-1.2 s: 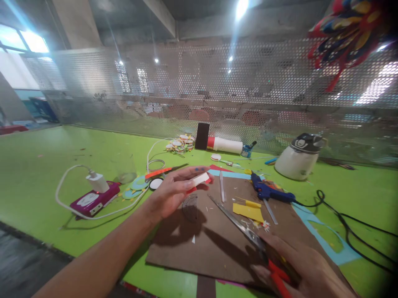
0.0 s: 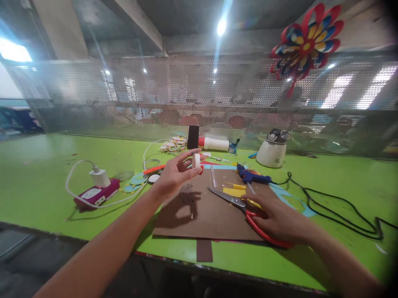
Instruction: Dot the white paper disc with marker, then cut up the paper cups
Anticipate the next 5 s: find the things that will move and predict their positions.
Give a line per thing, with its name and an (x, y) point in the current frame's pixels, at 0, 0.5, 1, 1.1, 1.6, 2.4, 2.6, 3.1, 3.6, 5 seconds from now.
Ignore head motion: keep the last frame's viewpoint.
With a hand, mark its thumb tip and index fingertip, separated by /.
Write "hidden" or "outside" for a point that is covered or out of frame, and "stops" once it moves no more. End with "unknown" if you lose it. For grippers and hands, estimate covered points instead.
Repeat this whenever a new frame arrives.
red and yellow handled scissors: (246, 209) (245, 208) (259, 193) (261, 187) (243, 171) (242, 180) (240, 180) (242, 180) (240, 177) (224, 198)
white and red paper cup base: (197, 163) (197, 162) (191, 151) (195, 149) (221, 164) (228, 182) (228, 184) (223, 177) (225, 182) (183, 156)
left hand: (201, 171)/(201, 152) (201, 171)/(201, 155) (197, 160)/(191, 141) (202, 159)/(195, 138) (224, 167)/(218, 154) (237, 196)/(234, 167) (236, 198)/(237, 170) (227, 189)/(228, 169) (222, 180)/(222, 172) (177, 151)/(189, 146)
right hand: (252, 216)/(241, 199) (254, 216)/(240, 199) (252, 206)/(247, 192) (252, 199)/(248, 186) (225, 166)/(227, 167) (224, 182)/(223, 175) (224, 183)/(225, 178) (228, 182)/(226, 171) (229, 184)/(228, 171) (222, 195)/(209, 203)

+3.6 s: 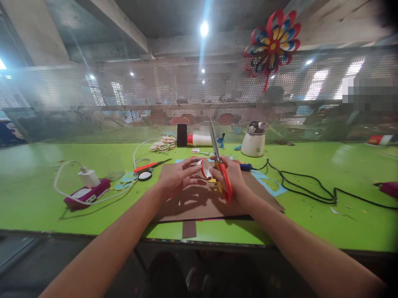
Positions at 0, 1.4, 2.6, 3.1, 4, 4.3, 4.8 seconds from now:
red and yellow handled scissors: (220, 164) (203, 181) (204, 182) stops
white and red paper cup base: (206, 169) (167, 149) (170, 152) stops
left hand: (202, 167)/(203, 161) (161, 145)/(172, 140) (166, 150)/(174, 145) stops
right hand: (210, 170)/(210, 160) (198, 176)/(192, 188) (193, 181)/(198, 195) (191, 182)/(203, 196) stops

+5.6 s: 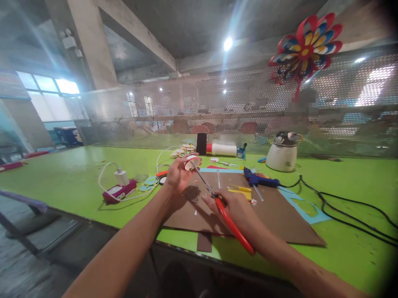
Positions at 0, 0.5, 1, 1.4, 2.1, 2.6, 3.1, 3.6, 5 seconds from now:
red and yellow handled scissors: (216, 199) (218, 199) (218, 199) (219, 197) (222, 193) stops
left hand: (188, 160)/(196, 155) (189, 160)/(195, 155) (191, 161)/(196, 156) (191, 162)/(195, 157) (182, 155)/(189, 154) (181, 152)/(190, 155) (180, 152)/(190, 154) (182, 153)/(192, 155) (188, 159)/(193, 158)
right hand: (204, 196)/(209, 205) (206, 199)/(209, 209) (206, 198)/(210, 209) (206, 197)/(221, 213) (211, 196)/(225, 216) (210, 197)/(221, 219) (212, 193)/(222, 217) (211, 195)/(221, 219) (210, 195)/(225, 217)

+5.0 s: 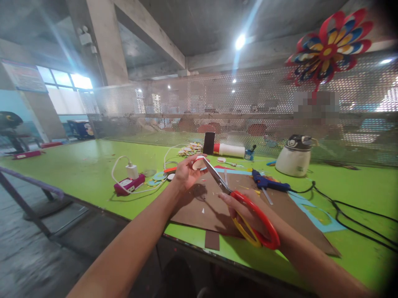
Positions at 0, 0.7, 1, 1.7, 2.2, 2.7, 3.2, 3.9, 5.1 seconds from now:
white and red paper cup base: (199, 163) (199, 163) (199, 163) (199, 163) (199, 162) (200, 162) (200, 162) (199, 159) (203, 155)
right hand: (220, 194)/(235, 217) (220, 194)/(235, 214) (221, 194)/(236, 215) (220, 194)/(237, 220) (222, 193)/(234, 217) (225, 194)/(240, 217) (225, 193)/(240, 219) (224, 192)/(236, 216) (222, 195)/(221, 197)

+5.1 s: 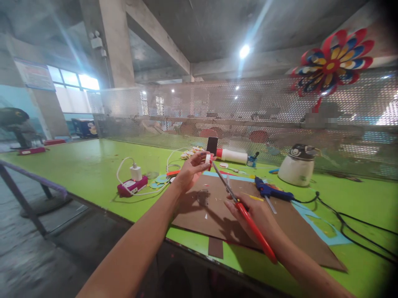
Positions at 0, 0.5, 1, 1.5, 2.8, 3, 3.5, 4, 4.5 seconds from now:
right hand: (227, 201)/(225, 203) (227, 201)/(228, 205) (228, 200)/(228, 205) (229, 200)/(227, 203) (232, 201)/(231, 208) (232, 202)/(230, 210) (234, 202)/(230, 206) (233, 203)/(230, 207) (233, 203)/(231, 212)

